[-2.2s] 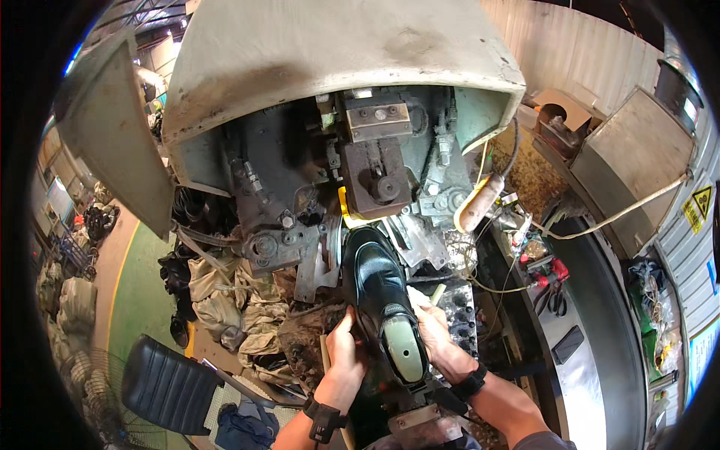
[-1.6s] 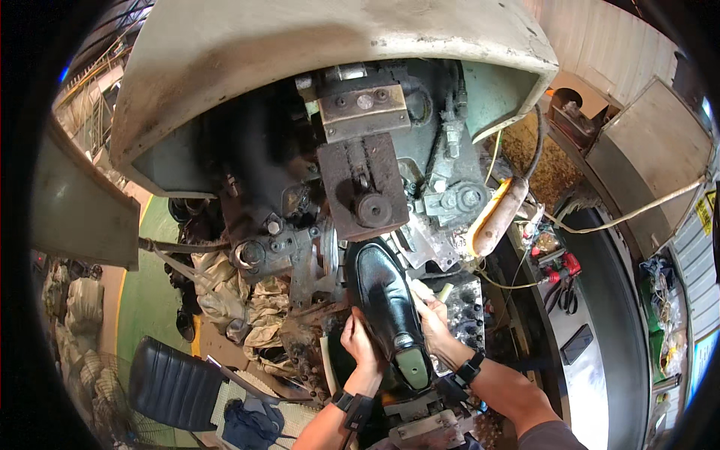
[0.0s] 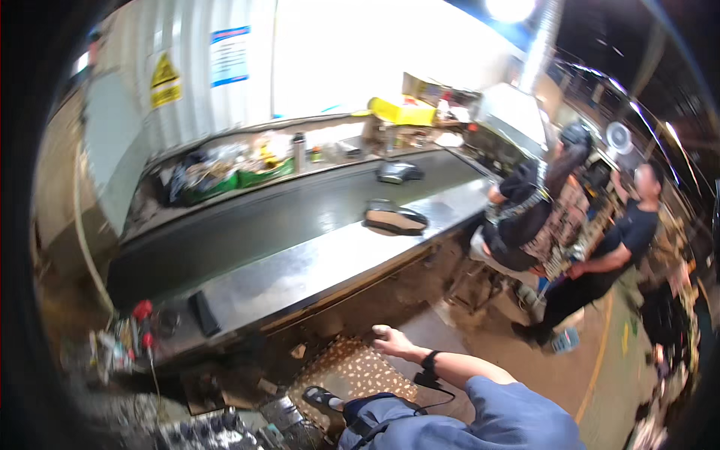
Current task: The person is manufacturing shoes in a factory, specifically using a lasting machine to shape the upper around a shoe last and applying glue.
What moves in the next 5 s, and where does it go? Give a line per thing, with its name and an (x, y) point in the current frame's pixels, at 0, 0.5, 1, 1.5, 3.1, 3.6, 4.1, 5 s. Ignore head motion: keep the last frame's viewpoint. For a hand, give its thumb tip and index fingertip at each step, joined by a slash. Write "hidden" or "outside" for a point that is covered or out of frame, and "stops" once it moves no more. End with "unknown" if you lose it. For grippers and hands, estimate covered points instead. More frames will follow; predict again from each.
black leather shoe with tan sole: (395, 217) (395, 217) (395, 217) (395, 217) (388, 234) (394, 246) (389, 190) (389, 190)
left hand: outside (262, 369)/(245, 364) (276, 342)/(255, 336) (274, 337)/(248, 329) unknown
right hand: (377, 344)/(376, 328) (451, 382)/(452, 375) (443, 349)/(443, 343) (451, 366)/(449, 362) (419, 237)/(428, 220) (401, 247)/(417, 240) (350, 200)/(355, 189) (342, 190)/(343, 186)

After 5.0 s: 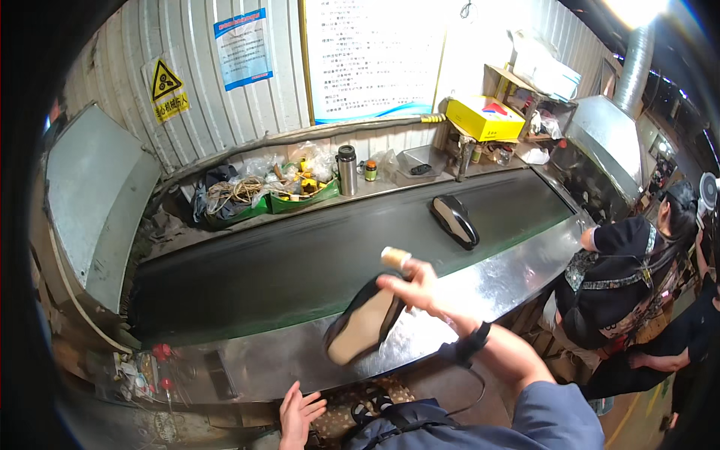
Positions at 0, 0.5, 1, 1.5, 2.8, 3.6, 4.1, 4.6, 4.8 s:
black leather shoe on pale green last: (364, 321) (444, 222) stops
left hand: (297, 391)/(300, 385) outside (278, 376)/(262, 365) (282, 362)/(263, 352) (288, 393)/(268, 355) (280, 394)/(268, 354) (287, 394)/(268, 353) (284, 397)/(265, 356) (281, 394)/(265, 356)
right hand: (383, 281)/(388, 262) (388, 285)/(386, 277) (437, 338)/(446, 326) (425, 345)/(427, 319) (429, 337)/(427, 313) (427, 324)/(425, 316) (429, 327)/(428, 317) (432, 350)/(430, 314) (433, 333)/(431, 318)

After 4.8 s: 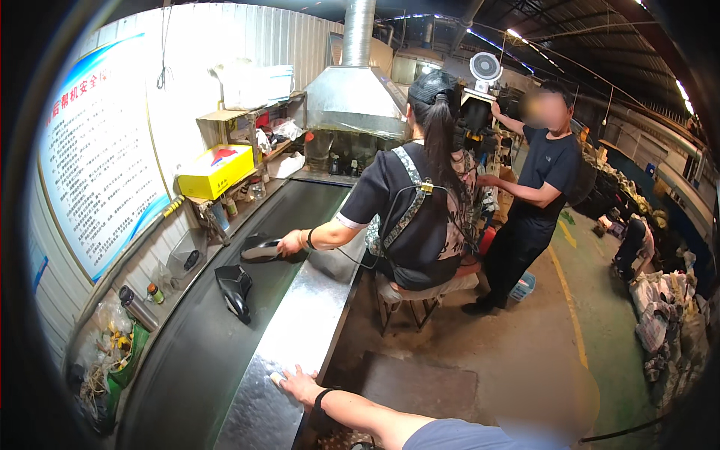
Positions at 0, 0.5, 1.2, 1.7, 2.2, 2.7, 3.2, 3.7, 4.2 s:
left hand: outside outside outside outside outside outside outside outside/(395, 449) (421, 444)/(412, 447)
right hand: (296, 395)/(284, 385) (292, 393)/(283, 385) (299, 399)/(282, 383) (293, 393)/(284, 385) (296, 391)/(286, 382) (295, 389)/(284, 382) (396, 372)/(403, 378) (500, 339)/(494, 333) (497, 338)/(494, 337)

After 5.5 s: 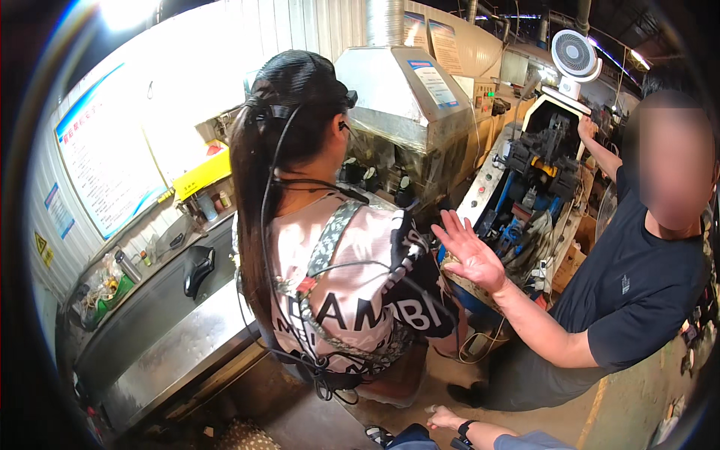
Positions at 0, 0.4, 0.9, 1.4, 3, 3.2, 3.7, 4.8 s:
right hand: (429, 421)/(427, 411) (426, 431)/(423, 420) (403, 433)/(392, 423) (456, 395)/(456, 392) (422, 439)/(408, 432) (422, 433)/(409, 424) (407, 445)/(397, 433) (404, 446)/(398, 434)

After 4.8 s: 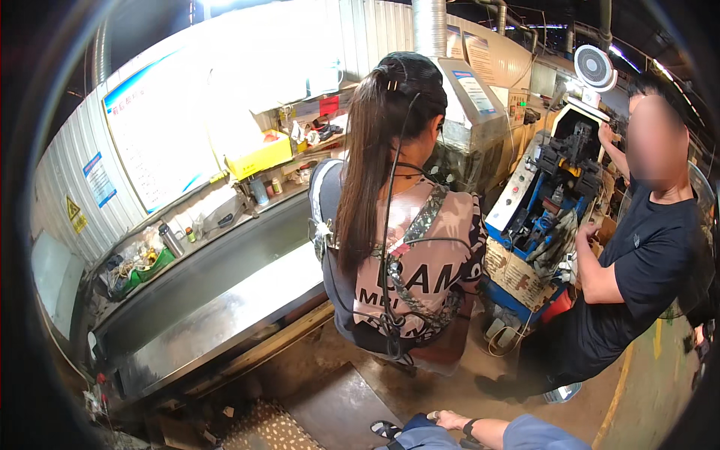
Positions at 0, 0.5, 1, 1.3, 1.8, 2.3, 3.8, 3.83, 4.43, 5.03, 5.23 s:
right hand: (433, 427)/(428, 416) (439, 421)/(434, 407) (440, 426)/(437, 415) (442, 423)/(440, 411) (437, 423)/(436, 411) (433, 419)/(430, 407) (374, 421)/(368, 416) (370, 422)/(364, 417) (370, 424)/(365, 415) (269, 432)/(263, 424) (214, 392)/(196, 377)

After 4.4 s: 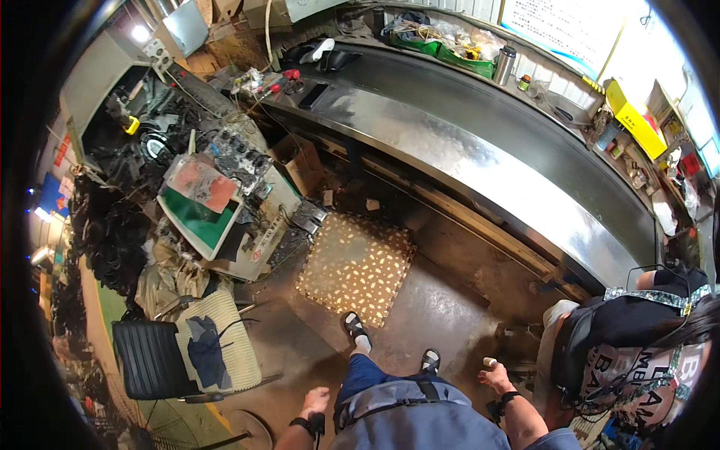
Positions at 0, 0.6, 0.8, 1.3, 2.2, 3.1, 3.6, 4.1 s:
left hand: (329, 395)/(328, 389) (270, 327)/(271, 323) (268, 344)/(269, 339) (334, 418)/(331, 417) (296, 364)/(296, 361) (306, 398)/(304, 397) (324, 385)/(323, 384) (323, 386)/(321, 385)
right hand: (480, 373)/(485, 361) (436, 291)/(440, 278) (446, 207)/(448, 177) (415, 152)/(416, 130) (431, 160)/(434, 148) (436, 158)/(437, 147) stops

